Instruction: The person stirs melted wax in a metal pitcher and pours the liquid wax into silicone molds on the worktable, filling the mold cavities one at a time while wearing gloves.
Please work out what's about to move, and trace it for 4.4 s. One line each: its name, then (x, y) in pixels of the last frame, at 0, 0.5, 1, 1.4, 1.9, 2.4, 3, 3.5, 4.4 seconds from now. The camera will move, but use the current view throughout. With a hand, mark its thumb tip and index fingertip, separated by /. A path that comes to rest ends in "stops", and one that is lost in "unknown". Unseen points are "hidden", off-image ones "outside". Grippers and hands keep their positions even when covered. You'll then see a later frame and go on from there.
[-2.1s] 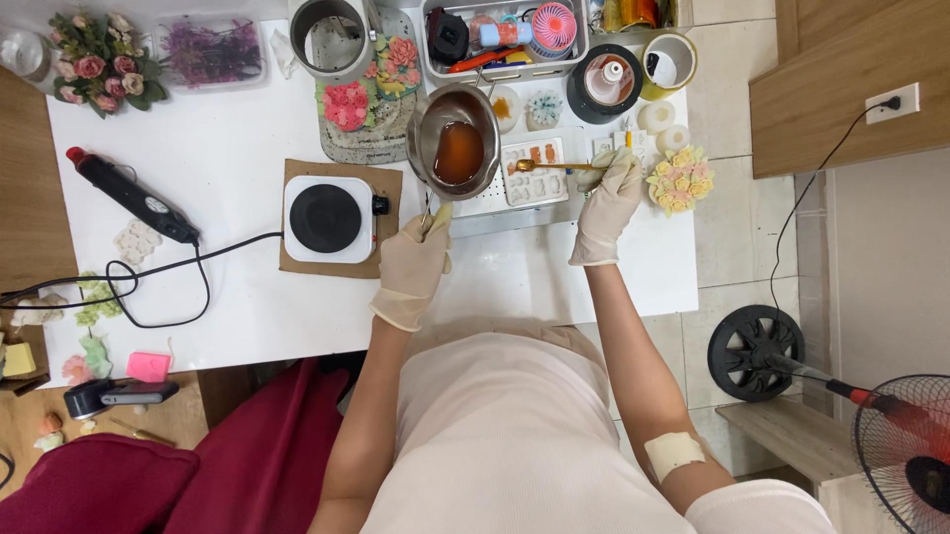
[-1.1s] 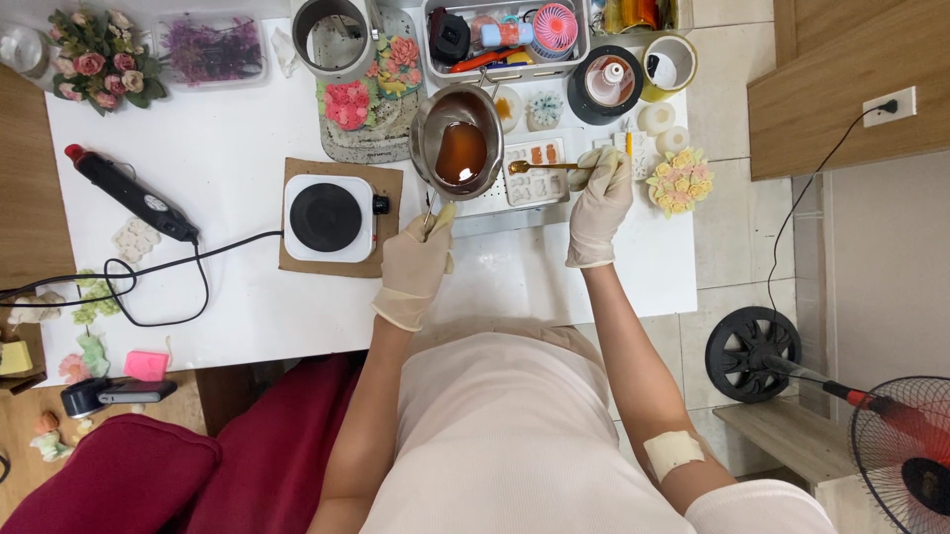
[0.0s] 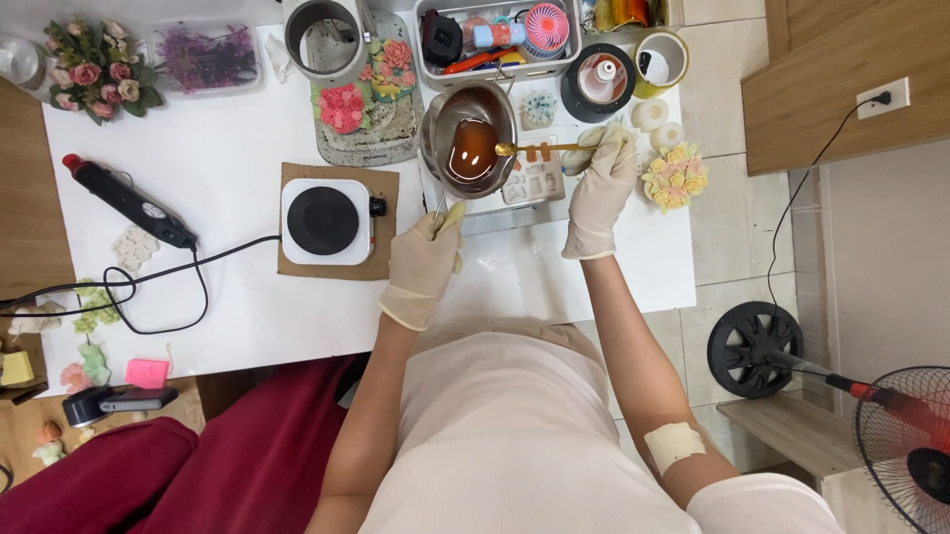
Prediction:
steel melting pot: (469, 139) (486, 142) (487, 143) (469, 143) (466, 146) (467, 148) (466, 147) (483, 149) (487, 150)
long gold spoon: (548, 147) (540, 157) (533, 161) (556, 175) (561, 192) (561, 190) (566, 184) (541, 164) (530, 168)
right hand: (614, 135)/(591, 142) (599, 141)/(576, 150) (591, 142)/(571, 150) (621, 158)/(597, 167) (621, 180)/(603, 186) (608, 184)/(591, 191) (625, 174)/(605, 184) (596, 149)/(575, 158) (589, 146)/(567, 157)

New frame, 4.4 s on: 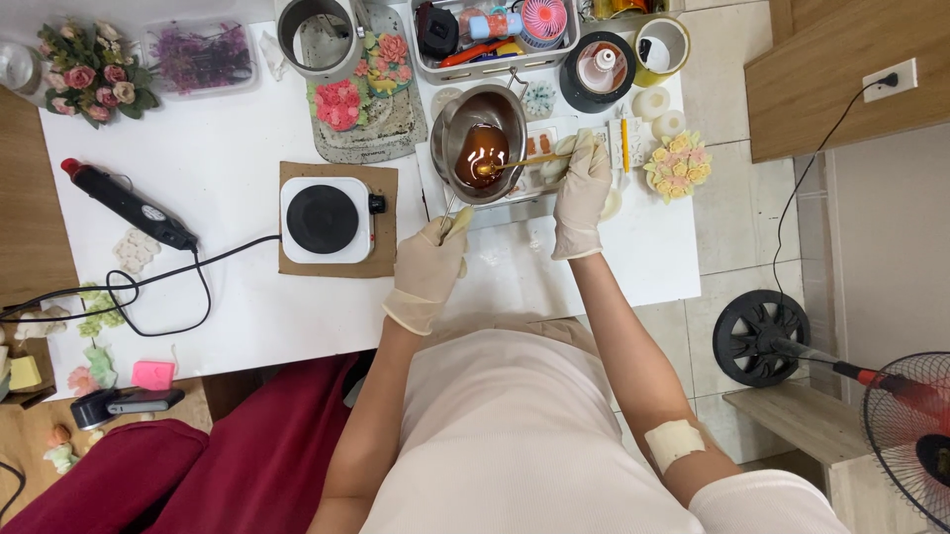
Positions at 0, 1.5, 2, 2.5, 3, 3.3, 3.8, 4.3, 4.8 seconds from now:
steel melting pot: (482, 144) (464, 144) (464, 143) (473, 144) (480, 145) (475, 144) (459, 144) stops
long gold spoon: (527, 162) (567, 184) (566, 183) (550, 160) (531, 163) (538, 163) (560, 182) stops
right hand: (587, 137)/(565, 149) (618, 174)/(602, 182) (609, 175)/(594, 184) (616, 146)/(596, 153) (589, 144)/(569, 153) (604, 146)/(580, 154) (624, 166)/(602, 174) (614, 172)/(595, 180) (624, 167)/(603, 175)

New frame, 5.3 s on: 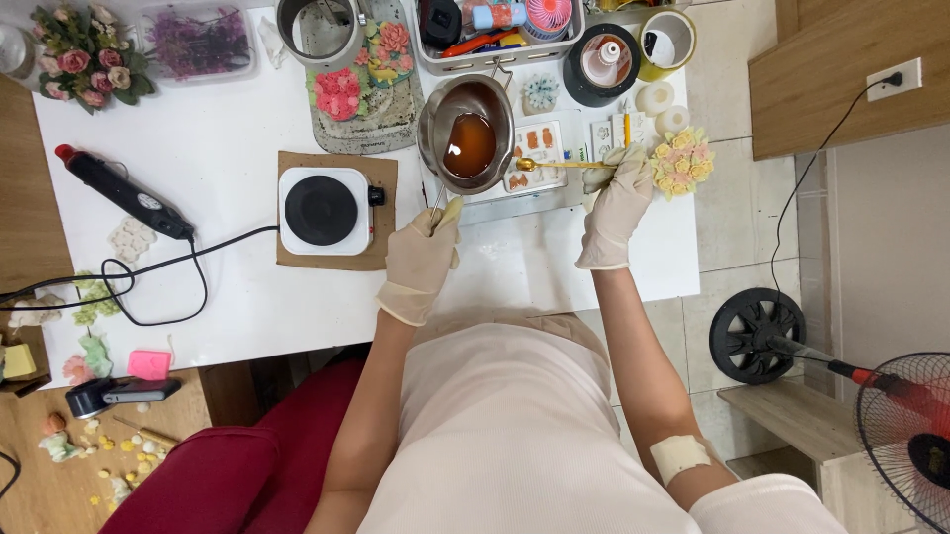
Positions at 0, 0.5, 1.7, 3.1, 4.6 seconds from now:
steel melting pot: (466, 133) (492, 137) (481, 135) (489, 139) (479, 136)
long gold spoon: (568, 165) (549, 155) (582, 180) (560, 157) (576, 174)
right hand: (639, 151)/(614, 161) (608, 141)/(587, 149) (645, 172)/(622, 177) (621, 148)/(600, 157) (632, 163)/(611, 171)

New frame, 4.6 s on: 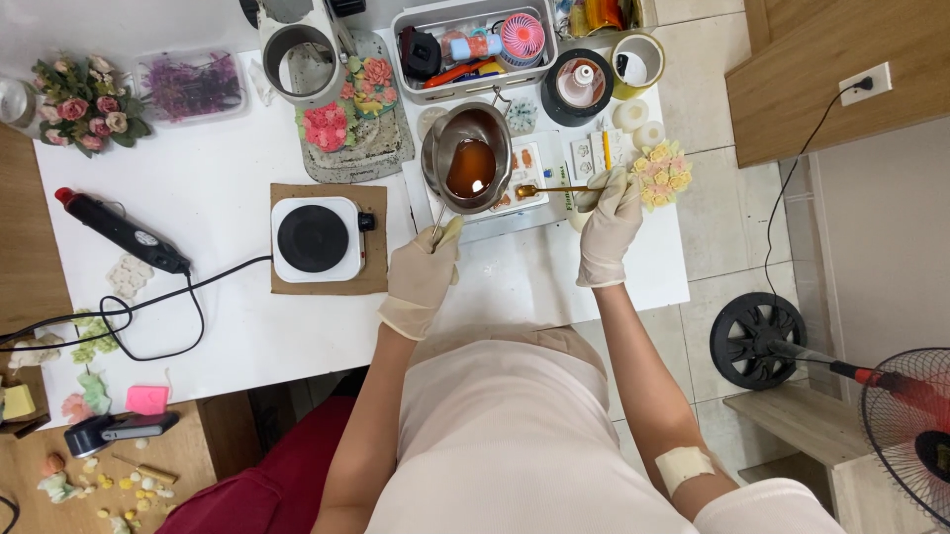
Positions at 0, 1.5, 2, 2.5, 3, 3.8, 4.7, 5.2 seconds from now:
steel melting pot: (468, 157) (489, 157) (482, 156) (476, 158) (474, 158) (472, 159) (482, 161) (484, 161)
long gold spoon: (564, 188) (537, 177) (546, 178) (571, 190) (568, 188) (570, 188) (535, 180) (534, 181)
right hand: (617, 175)/(598, 184) (591, 162)/(571, 169) (609, 165)/(585, 171) (634, 178)/(611, 185) (618, 178)/(601, 184) (610, 181)/(596, 191) (587, 162)/(566, 173) (593, 164)/(573, 169)

